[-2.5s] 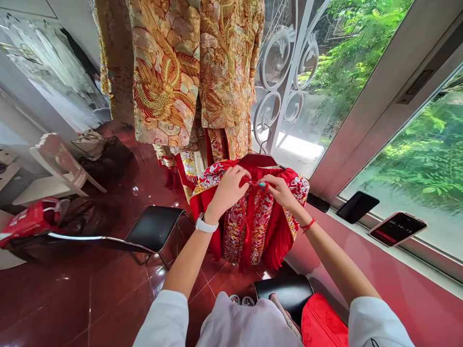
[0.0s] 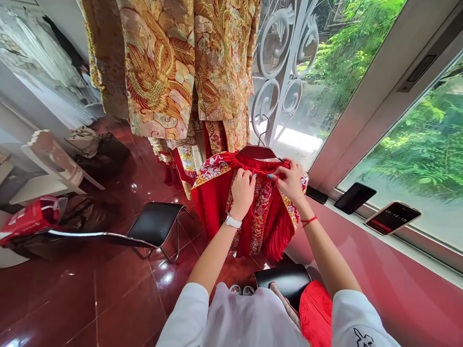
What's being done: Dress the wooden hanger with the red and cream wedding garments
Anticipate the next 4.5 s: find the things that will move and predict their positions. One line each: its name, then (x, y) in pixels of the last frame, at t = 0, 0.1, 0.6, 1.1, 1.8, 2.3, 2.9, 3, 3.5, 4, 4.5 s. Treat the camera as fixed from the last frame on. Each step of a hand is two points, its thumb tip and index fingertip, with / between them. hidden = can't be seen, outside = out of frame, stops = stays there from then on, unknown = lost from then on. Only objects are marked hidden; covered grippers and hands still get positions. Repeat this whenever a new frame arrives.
left hand: (253, 177)/(253, 180) (251, 176)/(251, 180) (243, 171)/(236, 182) (242, 180)/(248, 171) (245, 191)/(252, 170) (254, 182)/(257, 175) (257, 177)/(266, 169) (257, 178)/(265, 170) (257, 178)/(263, 174) (246, 176)/(257, 176) (253, 170)/(251, 174)
right hand: (272, 172)/(273, 177) (272, 173)/(273, 177) (282, 171)/(278, 176) (279, 184)/(272, 181) (273, 163)/(269, 164) (264, 167)/(263, 170) (261, 175)/(260, 176) (260, 175)/(259, 177) (259, 176)/(261, 179) (271, 172)/(268, 175) (270, 164)/(270, 170)

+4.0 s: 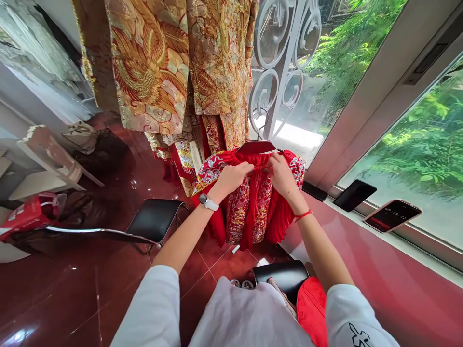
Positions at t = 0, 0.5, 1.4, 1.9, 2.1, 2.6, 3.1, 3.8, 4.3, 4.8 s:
red pleated embroidered skirt: (253, 196) (248, 198) (248, 199) (247, 197) (248, 196) (246, 197) (250, 195) (249, 200) (251, 197) (247, 184)
left hand: (244, 173)/(255, 173) (251, 167)/(249, 170) (244, 178)/(240, 182) (243, 180)/(240, 183) (237, 178)/(238, 176) (215, 157)/(214, 160) (205, 157)/(203, 161) (214, 157)/(212, 159) (214, 168)/(213, 162) unknown
right hand: (269, 168)/(267, 171) (269, 161)/(268, 166) (279, 168)/(284, 174) (285, 172)/(291, 176) (290, 173)/(294, 164) (300, 163)/(299, 164) (292, 171)/(291, 165) (295, 177)/(297, 162) (301, 179)/(302, 164) unknown

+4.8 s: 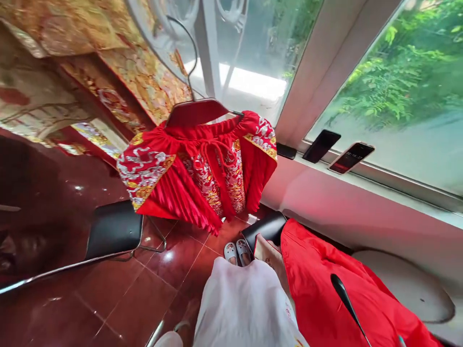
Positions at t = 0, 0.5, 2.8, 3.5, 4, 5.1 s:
red pleated embroidered skirt: (206, 169) (206, 169) (206, 169) (206, 169) (193, 182) (188, 187)
red jacket with gold embroidery: (340, 294) (349, 316) (320, 315) stops
thin black hanger with light wood centre: (356, 318) hidden (267, 224) (338, 163) (346, 99) (309, 71)

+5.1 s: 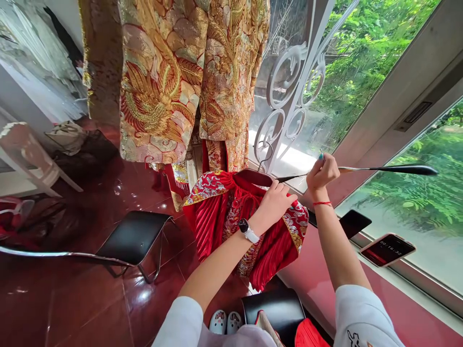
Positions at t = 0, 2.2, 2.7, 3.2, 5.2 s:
red pleated embroidered skirt: (242, 222) (245, 216) (245, 216) (245, 216) (250, 242)
red jacket with gold embroidery: (310, 335) hidden outside (275, 297) (150, 242)
thin black hanger with light wood centre: (340, 170) (305, 190) stops
left hand: (290, 201)/(290, 200) (242, 282)/(252, 275) (261, 255)/(252, 228) (197, 272)/(201, 268) (206, 170)/(204, 169)

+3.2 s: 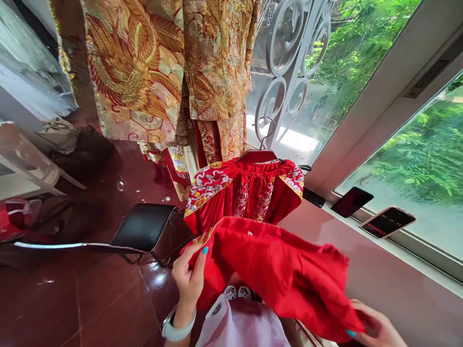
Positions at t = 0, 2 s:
red pleated embroidered skirt: (246, 191) (252, 222)
red jacket with gold embroidery: (279, 270) (154, 226)
left hand: (202, 251)/(206, 248) (202, 153)/(200, 153)
right hand: (341, 323)/(337, 305) (295, 193)/(288, 180)

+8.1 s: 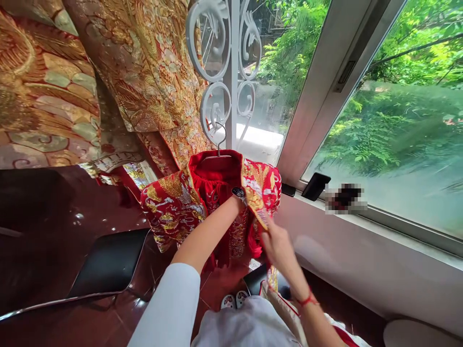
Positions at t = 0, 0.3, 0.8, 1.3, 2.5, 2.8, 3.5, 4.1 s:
red pleated embroidered skirt: hidden (218, 211) (224, 188) stops
red jacket with gold embroidery: (213, 198) (218, 204) (216, 202) (212, 209) (228, 197) (231, 201) (234, 198) (234, 197)
right hand: (264, 228)/(257, 206) (258, 226)/(258, 205) (239, 229)/(238, 212) (268, 181)/(272, 167) (240, 247)/(244, 252) (235, 286)/(236, 283) (233, 290)/(231, 282) (234, 293)/(235, 280)

